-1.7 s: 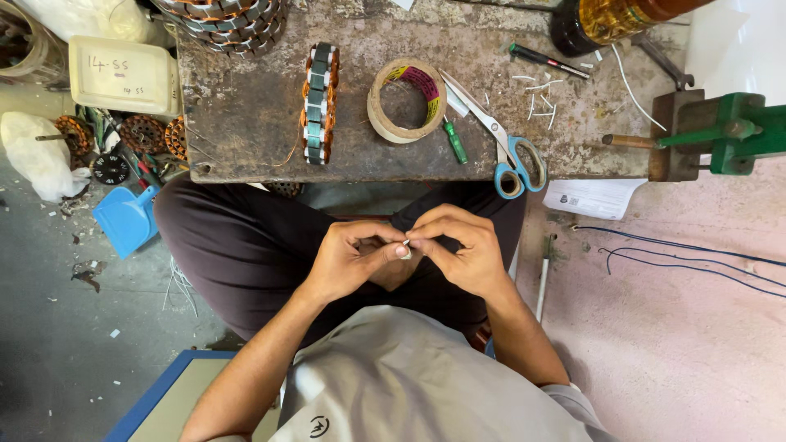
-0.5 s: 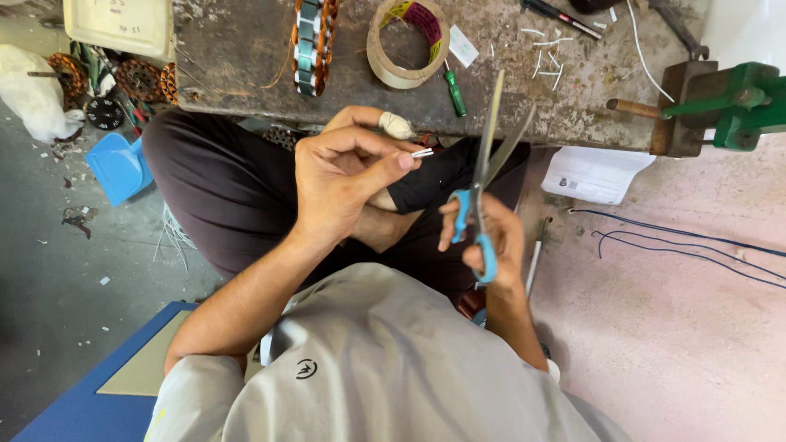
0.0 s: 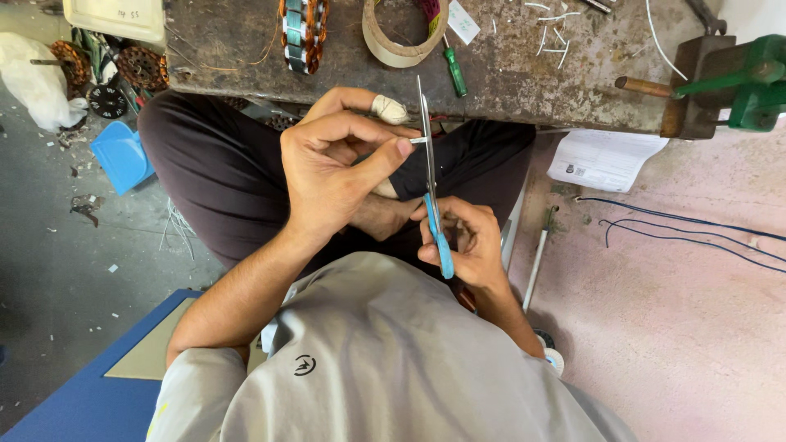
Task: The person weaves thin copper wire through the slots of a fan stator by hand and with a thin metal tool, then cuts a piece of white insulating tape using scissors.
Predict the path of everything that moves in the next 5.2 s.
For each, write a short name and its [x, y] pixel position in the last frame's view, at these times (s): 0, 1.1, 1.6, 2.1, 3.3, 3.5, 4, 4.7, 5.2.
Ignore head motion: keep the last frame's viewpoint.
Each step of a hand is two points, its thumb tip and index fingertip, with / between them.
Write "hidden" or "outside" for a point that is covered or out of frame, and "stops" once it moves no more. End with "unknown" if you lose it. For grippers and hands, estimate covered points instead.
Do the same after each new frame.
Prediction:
blue-handled scissors: [432, 190] [433, 190] [442, 188] [415, 190] [381, 206] [382, 203] [385, 202] [507, 102] [509, 69]
short white insulating sleeve: [416, 141] [421, 149] [235, 76] [228, 50] [320, 177] [317, 175] [334, 179] [357, 185] [378, 201]
short white insulating sleeve: [416, 139] [419, 147] [247, 71] [251, 57] [247, 62] stops
left hand: [404, 142]/[400, 136] [408, 148]/[403, 142] [236, 88]/[220, 86] [229, 52]/[211, 39] [322, 175]/[306, 168] [328, 176]/[309, 162] [339, 171]/[319, 164] [358, 185]/[345, 177] [378, 203]/[372, 192]
right hand: [414, 252]/[417, 216] [416, 253]/[419, 219] [424, 238]/[427, 217] [403, 240]/[407, 218] [372, 269]/[383, 226] [374, 266]/[385, 224] [376, 264]/[387, 224] [480, 147]/[506, 136] [426, 159]/[427, 139]

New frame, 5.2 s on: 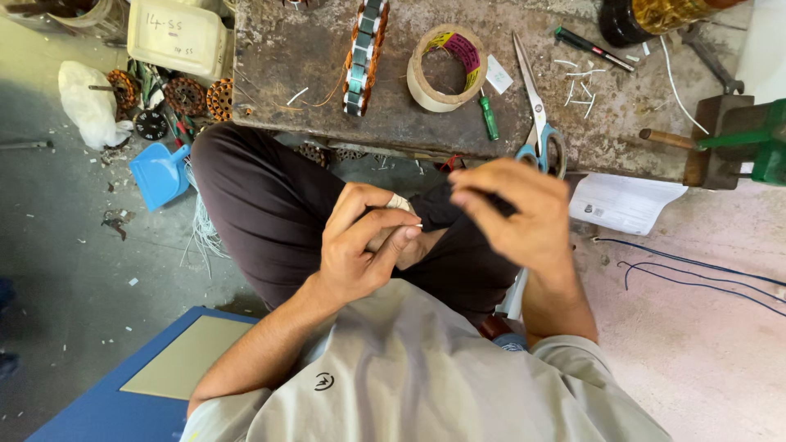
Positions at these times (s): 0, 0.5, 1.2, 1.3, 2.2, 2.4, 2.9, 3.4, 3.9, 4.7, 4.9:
fan stator with copper windings: [364, 56] [364, 56] [351, 29] [350, 29] [366, 34] [378, 53] [376, 60] [363, 45] [365, 56] [362, 45] [360, 36]
short white insulating sleeve: [418, 226] [401, 180] [378, 41] [377, 39] [382, 42] hidden hidden hidden hidden hidden hidden
left hand: [417, 228]/[413, 218] [407, 198]/[391, 170] [342, 79]/[334, 7] [345, 75]/[338, 6] [365, 63]/outside [360, 82]/[359, 3] [360, 89]/[358, 9] [352, 86]/[348, 11] [357, 97]/[357, 17] [369, 88]/[364, 14] [363, 78]/[360, 4]
right hand: [463, 190]/[467, 171] [415, 174]/[422, 164] [395, 59]/[401, 45] [393, 59]/[400, 43] [382, 57]/[393, 44] [381, 53]/[399, 48] [421, 70]/[431, 58] [371, 46]/[386, 48] [387, 57]/[393, 51] [431, 90]/[441, 85] [462, 91]/[469, 90]

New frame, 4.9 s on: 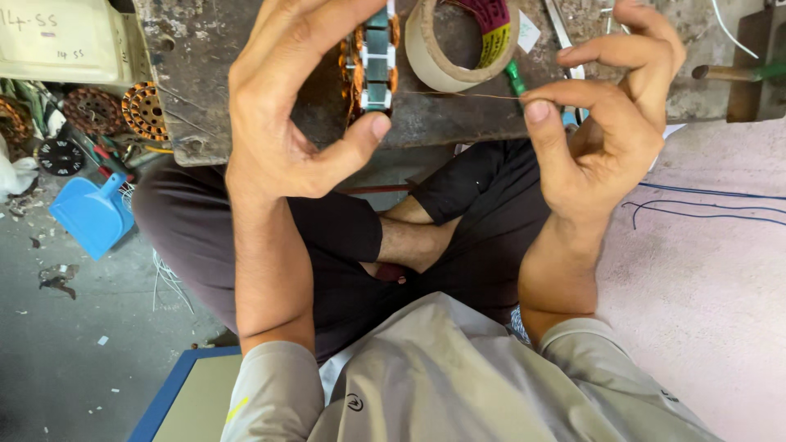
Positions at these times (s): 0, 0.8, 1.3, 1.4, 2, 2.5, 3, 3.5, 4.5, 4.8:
fan stator with copper windings: [372, 59] [378, 37] [378, 37] [378, 37] [378, 37] [385, 53] [380, 51] [375, 54] [371, 55] [367, 55]
left hand: [380, 118]/[367, 7] [486, 162]/[496, 141] [487, 164]/[486, 163] [484, 165]/[473, 169] [443, 137]/[432, 125] [405, 99]/[364, 49] [394, 83]/[350, 39] [391, 91]/[345, 43] stops
right hand: [519, 101]/[526, 96] [499, 154]/[512, 145] [484, 141]/[479, 121] [476, 148]/[473, 132] [448, 132]/[451, 115] [466, 68]/[471, 60] [419, 64]/[426, 57] [414, 63]/[418, 58] stops

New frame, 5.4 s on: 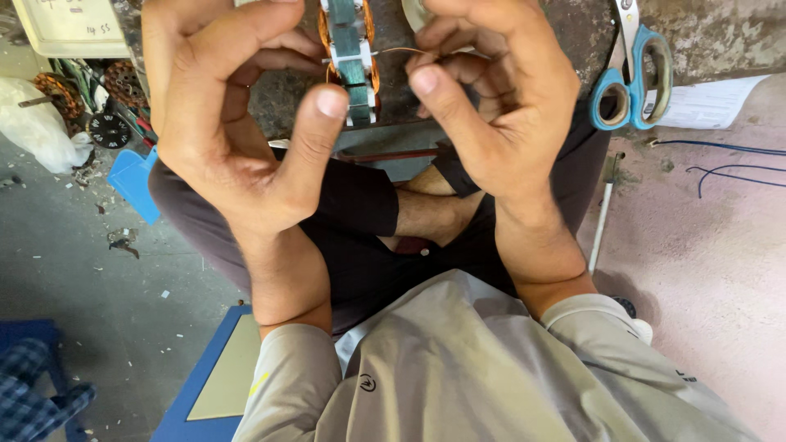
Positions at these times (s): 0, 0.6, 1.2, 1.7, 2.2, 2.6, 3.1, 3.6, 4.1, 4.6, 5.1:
fan stator with copper windings: [349, 52] [349, 52] [349, 52] [363, 50] [363, 48] [357, 48] [358, 55] [366, 54] [378, 55] [373, 52] [368, 43]
short white insulating sleeve: [346, 58] [346, 58] [346, 58] [346, 58] [346, 58] [347, 63] [347, 69] [348, 74] [357, 69] stops
short white insulating sleeve: hidden hidden [248, 103] [248, 103] [248, 103] [248, 103] [248, 103] [248, 103] [248, 103] [252, 86] [425, 198]
left hand: [343, 74]/[293, 30] [309, 68]/[305, 60] [301, 67]/[288, 77] [217, 60]/[210, 75] [323, 92]/[317, 59] [339, 76]/[323, 63] [320, 74]/[323, 72] [321, 68]/[322, 65] [216, 111]/[204, 89] [255, 97]/[241, 89] [424, 144]/[395, 146]
right hand: [419, 70]/[437, 21] [406, 69]/[421, 29] [394, 109]/[433, 25] [363, 130]/[422, 33] [366, 136]/[407, 64] [366, 140]/[402, 68] [364, 148]/[398, 67] [372, 141]/[404, 73] [382, 133]/[428, 64] [378, 138]/[427, 63] [422, 167]/[451, 142]

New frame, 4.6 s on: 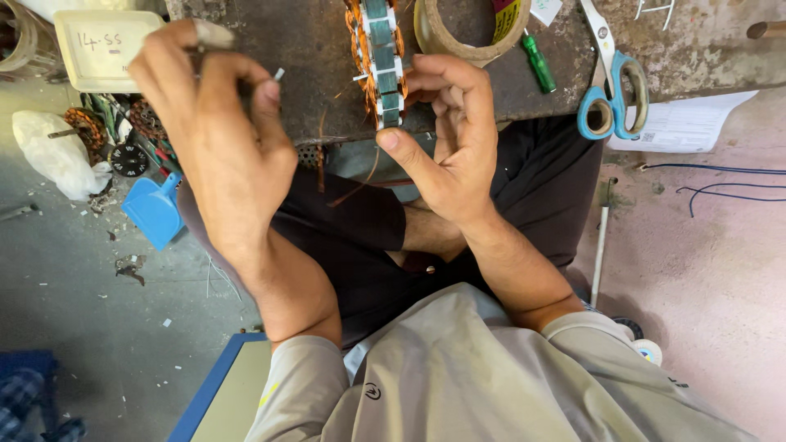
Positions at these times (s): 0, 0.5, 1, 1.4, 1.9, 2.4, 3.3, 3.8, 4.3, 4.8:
fan stator with copper windings: [378, 58] [375, 44] [363, 40] [333, 85] [338, 99] [335, 102] [333, 102] [335, 98] [340, 96] [346, 90]
short white insulating sleeve: [278, 76] [423, 146] [456, 67] [402, 94] [377, 96] [366, 100] [361, 105] [375, 98] [364, 106] [367, 99]
left hand: [272, 101]/[261, 92] [422, 132]/[397, 132] [392, 101]/outside [355, 159]/[287, 57] [360, 167]/[292, 78] [360, 170]/[296, 85] [361, 175]/[298, 87] [367, 177]/[308, 85] [374, 178]/[317, 84] [377, 173]/[333, 77]
right hand: [381, 136]/[424, 70] [421, 151]/[446, 125] [468, 80]/[472, 67] [420, 105]/[419, 90] [394, 118]/[397, 99] [386, 119]/[392, 103] [377, 117]/[383, 112] [373, 120]/[387, 91] [370, 110]/[374, 100] [378, 105]/[389, 93]

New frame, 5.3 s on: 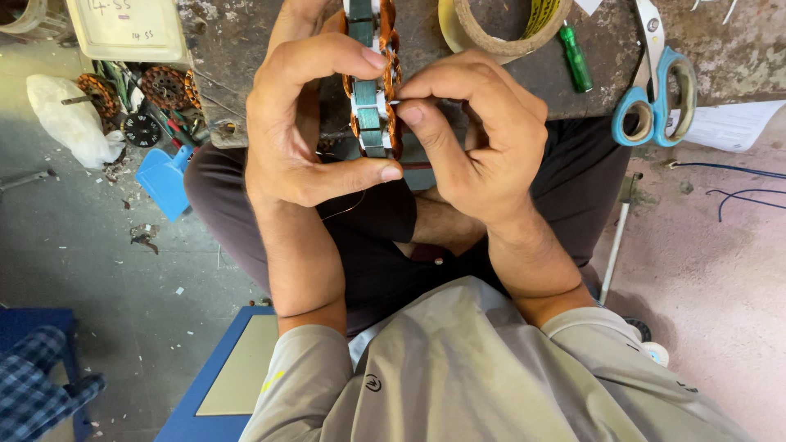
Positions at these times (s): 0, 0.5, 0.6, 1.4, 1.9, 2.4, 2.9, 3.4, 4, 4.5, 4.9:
fan stator with copper windings: [370, 77] [380, 81] [388, 87] [395, 100] [397, 106] [413, 93] [410, 89] [407, 87] [379, 64] [375, 67] [385, 60]
short white insulating sleeve: [394, 102] [404, 97] [396, 103] hidden hidden hidden hidden hidden [373, 97] [373, 97] hidden
left hand: [404, 173]/[369, 63] [411, 169]/[380, 59] [414, 166]/[383, 62] [419, 182]/[353, 61] [421, 186]/[365, 66] [428, 179]/[384, 138] [432, 177]/[391, 132] [438, 169]/[394, 127] [411, 145]/[335, 19] [398, 137]/[360, 20] [414, 139]/[381, 66]
right hand: [404, 101]/[416, 87] [414, 99]/[427, 80] [423, 97]/[435, 83] [487, 93]/[502, 76] [482, 105]/[501, 85] [480, 134]/[490, 103] [491, 146]/[496, 105] [484, 138]/[490, 100] [430, 79]/[446, 38] [537, 73]/[554, 53] [538, 106]/[641, 1]

